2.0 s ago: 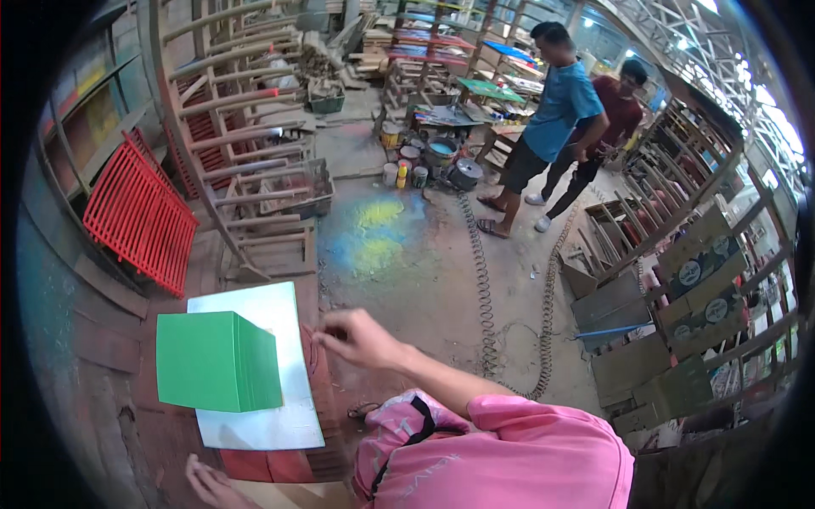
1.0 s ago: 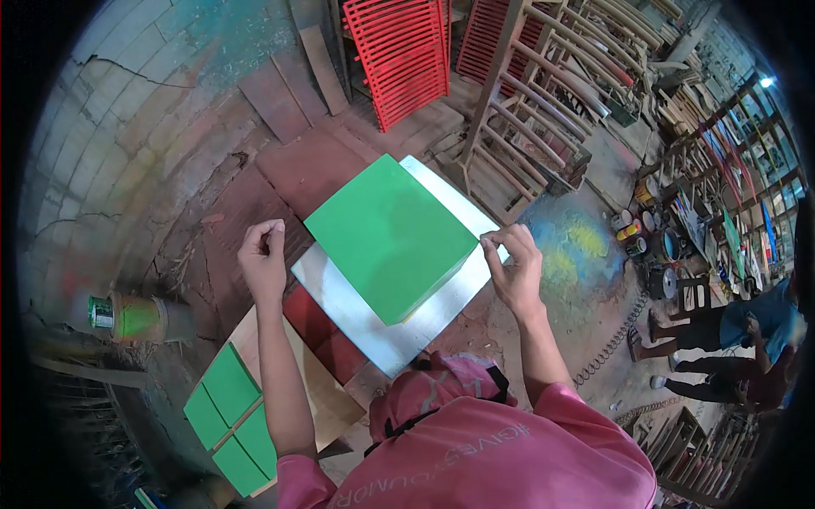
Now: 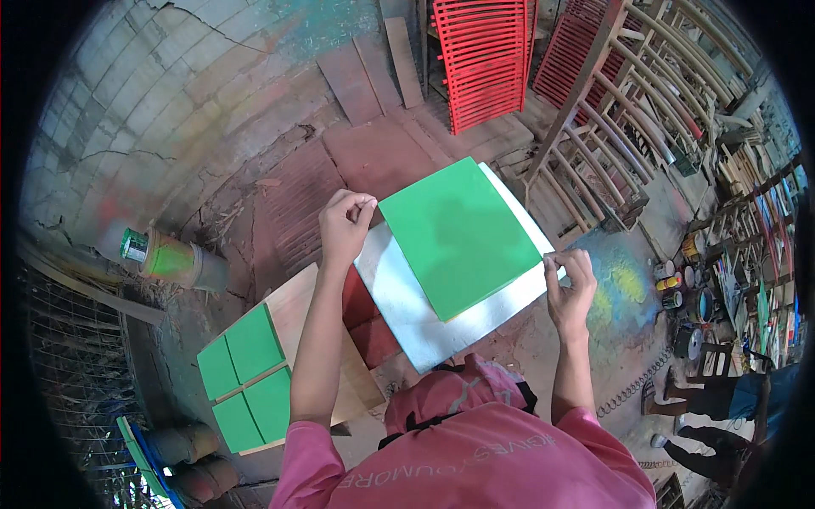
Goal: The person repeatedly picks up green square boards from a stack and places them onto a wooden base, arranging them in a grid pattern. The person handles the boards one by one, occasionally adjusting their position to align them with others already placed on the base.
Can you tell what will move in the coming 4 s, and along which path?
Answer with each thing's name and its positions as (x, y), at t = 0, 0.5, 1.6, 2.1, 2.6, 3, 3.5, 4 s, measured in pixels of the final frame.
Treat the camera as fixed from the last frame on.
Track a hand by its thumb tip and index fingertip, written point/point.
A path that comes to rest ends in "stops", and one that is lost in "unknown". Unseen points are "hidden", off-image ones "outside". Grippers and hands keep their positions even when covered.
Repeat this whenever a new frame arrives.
green square board: (460, 235) (461, 235) (463, 239) (459, 240) (465, 230) (470, 221) (473, 210) (312, 321)
left hand: (372, 203)/(370, 201) (374, 200)/(374, 200) (334, 242)/(337, 243) (352, 364)/(352, 364) (355, 399)/(352, 398) (347, 409)/(345, 410) (342, 414)/(339, 415) (286, 435)/(294, 411)
right hand: (551, 261)/(553, 259) (552, 260)/(553, 258) (495, 321)/(480, 326) (478, 307)/(478, 325) (503, 292)/(504, 307) (521, 269)/(522, 270) (538, 249)/(540, 252) (386, 371)/(389, 363)

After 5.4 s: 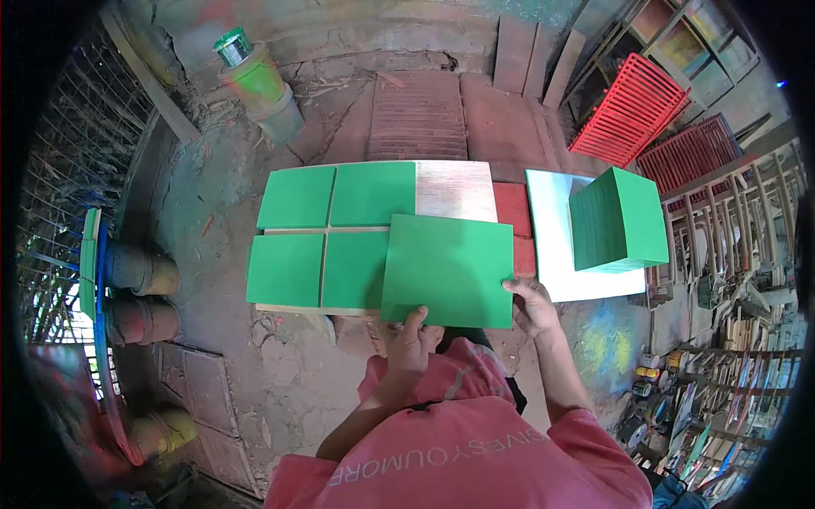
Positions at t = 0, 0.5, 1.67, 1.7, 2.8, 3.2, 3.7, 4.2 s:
green square board: (448, 271) (469, 201) (457, 191) stops
left hand: (421, 313)/(410, 306) (424, 279)/(429, 277) (346, 412)/(351, 402) (346, 411)/(351, 401) (343, 406)/(347, 396) (344, 407)/(348, 397) (342, 404)/(347, 395) (343, 389)/(350, 382)
right hand: (506, 284)/(502, 282) (518, 212)/(516, 213) (498, 193)/(497, 197) (498, 193)/(497, 197) (497, 185)/(500, 196) (503, 178)/(497, 198) (510, 178)/(503, 193) (535, 204)/(531, 228)

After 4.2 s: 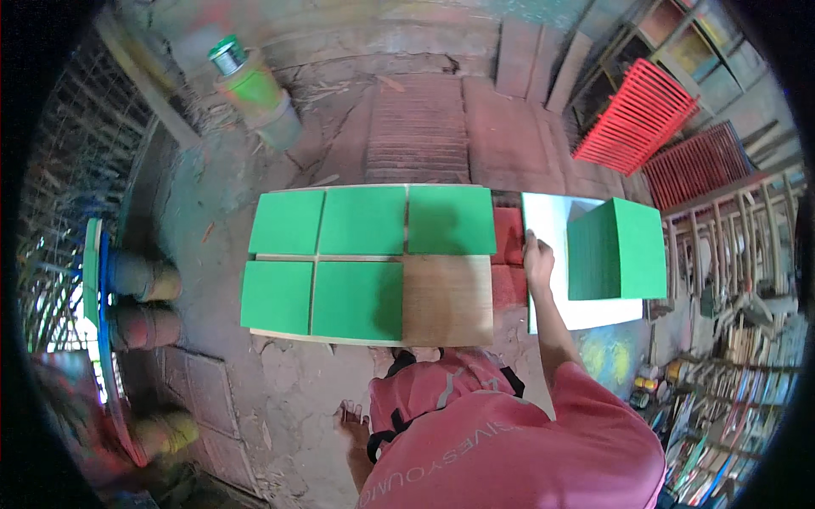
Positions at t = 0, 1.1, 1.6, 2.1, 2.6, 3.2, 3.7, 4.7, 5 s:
left hand: (336, 408)/(343, 401) (569, 186)/(569, 185) (587, 176)/(581, 173) (595, 183)/(590, 181) (599, 189)/(595, 189) (596, 188)/(592, 189) (592, 193)/(587, 194) (527, 309)/(526, 308) (500, 330)/(502, 327)
right hand: (530, 231)/(526, 254) (667, 325)/(667, 322) (663, 301)/(665, 301) (663, 302)/(666, 301) (664, 301)/(665, 302) (660, 302)/(665, 300) (664, 297)/(668, 297) (633, 308)/(624, 314) (645, 304)/(637, 308)

